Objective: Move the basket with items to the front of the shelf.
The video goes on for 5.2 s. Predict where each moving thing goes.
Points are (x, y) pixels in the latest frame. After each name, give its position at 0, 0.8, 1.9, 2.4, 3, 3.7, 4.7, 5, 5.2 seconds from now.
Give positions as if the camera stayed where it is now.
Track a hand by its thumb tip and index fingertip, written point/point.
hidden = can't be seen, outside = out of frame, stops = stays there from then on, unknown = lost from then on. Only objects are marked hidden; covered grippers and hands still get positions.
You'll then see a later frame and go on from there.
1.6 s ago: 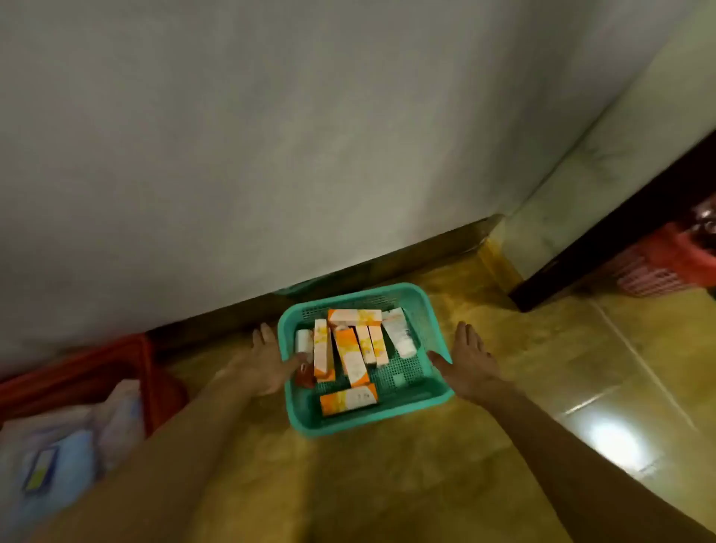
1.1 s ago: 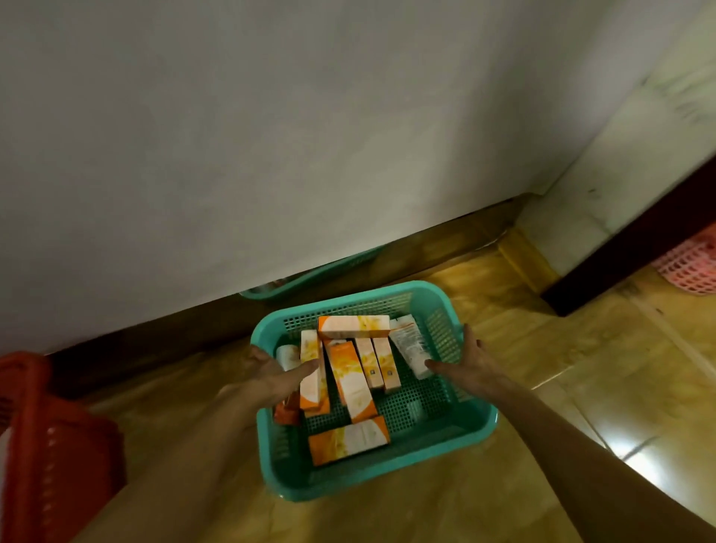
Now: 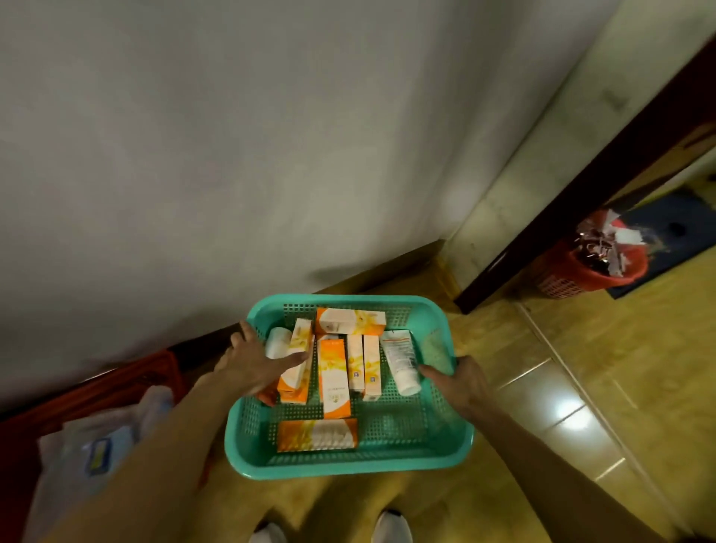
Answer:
teal plastic basket: (349, 386) (416, 444) hidden hidden hidden hidden hidden hidden hidden
orange and white box: (296, 353) (329, 352) hidden hidden hidden hidden hidden hidden hidden
orange and white box: (333, 377) (407, 429) hidden hidden hidden hidden hidden hidden hidden
orange and white box: (300, 384) (312, 421) hidden hidden hidden hidden hidden hidden hidden
orange and white box: (351, 321) (488, 295) hidden hidden hidden hidden hidden hidden hidden
orange and white box: (355, 362) (469, 406) hidden hidden hidden hidden hidden hidden hidden
orange and white box: (318, 434) outside hidden hidden hidden hidden hidden hidden hidden
orange and white box: (371, 366) (504, 424) hidden hidden hidden hidden hidden hidden hidden
left hand: (309, 353)/(243, 318) (348, 320)/(184, 247) unknown
right hand: (420, 367)/(441, 376) (608, 453)/(615, 422) unknown

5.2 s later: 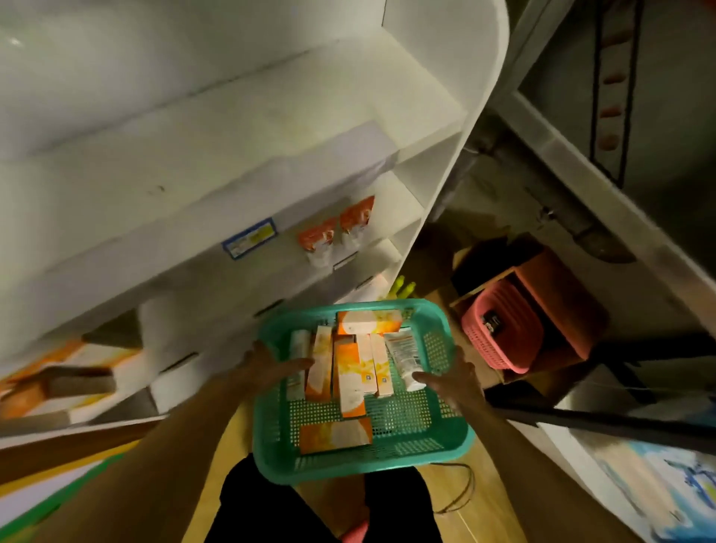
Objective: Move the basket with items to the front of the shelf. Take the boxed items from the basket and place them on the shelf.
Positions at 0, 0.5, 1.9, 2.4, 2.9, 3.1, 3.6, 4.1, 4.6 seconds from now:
teal plastic basket: (361, 389) (374, 379) (374, 379) (368, 382) stops
orange and white box: (320, 362) (340, 362) (355, 356) (353, 361) (352, 355) (348, 355) (340, 347) (322, 353) (249, 374)
orange and white box: (350, 380) (363, 372) (367, 368) (364, 370) (364, 365) (366, 365) (368, 361) (355, 360) (295, 370)
orange and white box: (369, 322) (371, 331) (380, 337) (376, 342) stops
orange and white box: (336, 434) (355, 415) (357, 391) (356, 396) stops
left hand: (303, 363)/(279, 348) (334, 361)/(297, 350) (348, 362)/(339, 349) (344, 362)/(331, 348) (361, 364)/(357, 363) (351, 367)/(347, 359) (337, 364)/(337, 355) (313, 362)/(314, 356) (249, 404)/(232, 377)
right hand: (404, 377)/(450, 348) (404, 361)/(427, 348) (399, 370)/(418, 359) (385, 366)/(401, 354) (358, 380)/(371, 362) (363, 373)/(374, 364) (367, 373)/(371, 361) (343, 372)/(358, 345) (285, 386)/(298, 356)

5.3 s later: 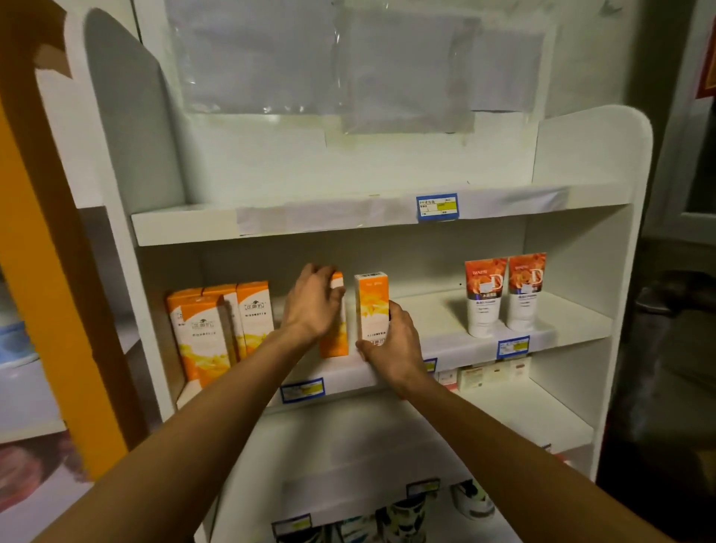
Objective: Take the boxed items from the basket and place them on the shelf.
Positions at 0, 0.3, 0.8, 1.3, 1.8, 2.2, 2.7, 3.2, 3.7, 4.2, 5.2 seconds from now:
orange and white box: (333, 315) (335, 310) (338, 334) stops
orange and white box: outside outside outside outside outside outside outside outside outside outside (462, 517)
orange and white box: outside outside outside outside outside outside outside outside outside outside (516, 506)
left hand: (340, 284)/(333, 267) (338, 284)/(330, 261) (353, 313)/(323, 265) (354, 355)/(343, 328) (413, 412)/(382, 360) outside/(481, 520) outside outside outside outside (467, 501)/(448, 460)
right hand: (357, 340)/(381, 303) (347, 336)/(373, 298) (388, 359)/(422, 313) (397, 366)/(422, 323) (441, 432)/(459, 378) outside/(588, 531) outside outside outside outside (513, 525)/(523, 490)

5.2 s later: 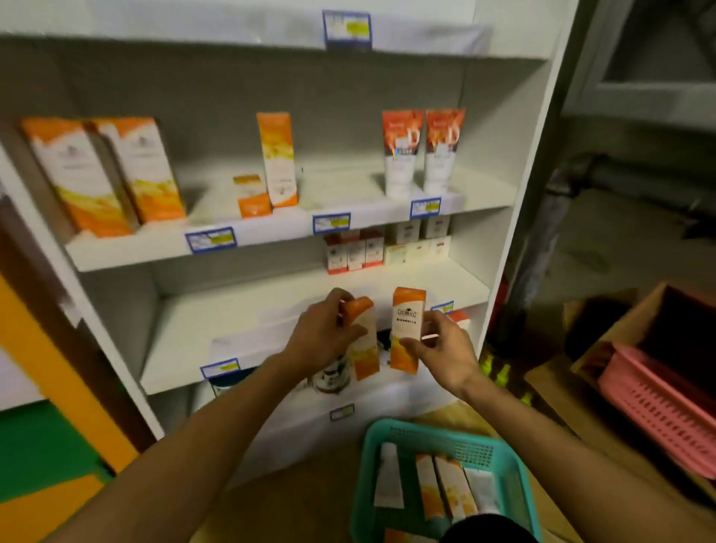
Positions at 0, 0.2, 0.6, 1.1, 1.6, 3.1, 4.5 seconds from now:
orange and white box: (361, 338) (344, 277) (251, 168) (206, 149) (220, 174) (213, 157) (213, 157)
orange and white box: (407, 329) (389, 282) (314, 201) (276, 190) (279, 166) (278, 152) (278, 152)
left hand: (366, 327)/(354, 300) (353, 267)/(329, 234) (255, 145)/(223, 111) (203, 127)/(179, 98) (215, 149)/(193, 121) (420, 335)/(404, 286) (427, 485)/(413, 477)
right hand: (402, 341)/(414, 318) (385, 292)/(400, 270) (306, 210)/(323, 184) (272, 187)/(293, 170) (275, 175)/(293, 152) (461, 328)/(476, 292) (442, 486)/(456, 472)

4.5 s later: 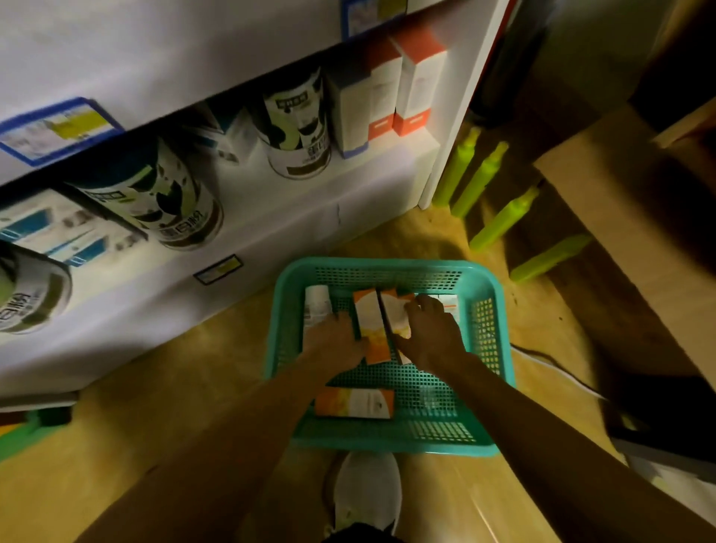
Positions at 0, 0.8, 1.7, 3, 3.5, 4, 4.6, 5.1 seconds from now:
orange and white box: (371, 326) (364, 323) (330, 315) hidden hidden hidden hidden hidden
orange and white box: (396, 322) (400, 317) (415, 324) hidden hidden hidden hidden hidden
left hand: (367, 336)/(350, 325) (383, 326)/(354, 316) (346, 329)/(324, 303) unknown
right hand: (388, 335)/(408, 309) (396, 343)/(416, 318) (411, 319)/(426, 318) unknown

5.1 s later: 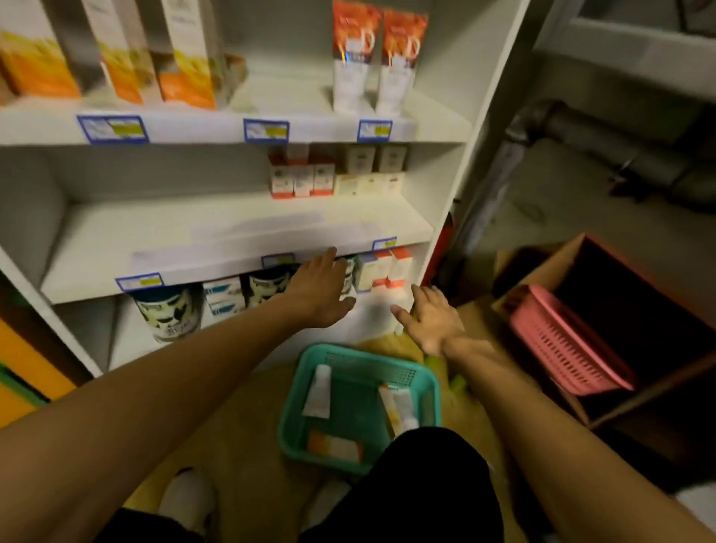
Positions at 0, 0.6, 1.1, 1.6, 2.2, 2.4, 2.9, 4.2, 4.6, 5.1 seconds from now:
orange and white box: (336, 447) (336, 447) (336, 447) (339, 448) (336, 363) (330, 331) (265, 224) (73, 9) outside outside
orange and white box: (390, 410) (390, 410) (385, 397) (383, 400) (378, 356) (369, 329) (308, 230) (123, 16) (114, 9) (118, 5)
left hand: (356, 296)/(343, 257) (350, 407)/(342, 396) (339, 447)/(339, 430) (337, 446)/(339, 433) (341, 370)/(334, 360) (333, 339)/(326, 326) (272, 228)/(259, 209) (84, 26)/outside (85, 33)/outside (141, 91)/(107, 6)
right hand: (394, 303)/(415, 282) (394, 398)/(403, 391) (381, 407)/(393, 399) (384, 414)/(390, 402) (379, 366)/(387, 356) (371, 342)/(376, 330) (309, 244)/(322, 224) (135, 44)/(162, 13) (143, 45)/(169, 6) (189, 94)/(213, 62)

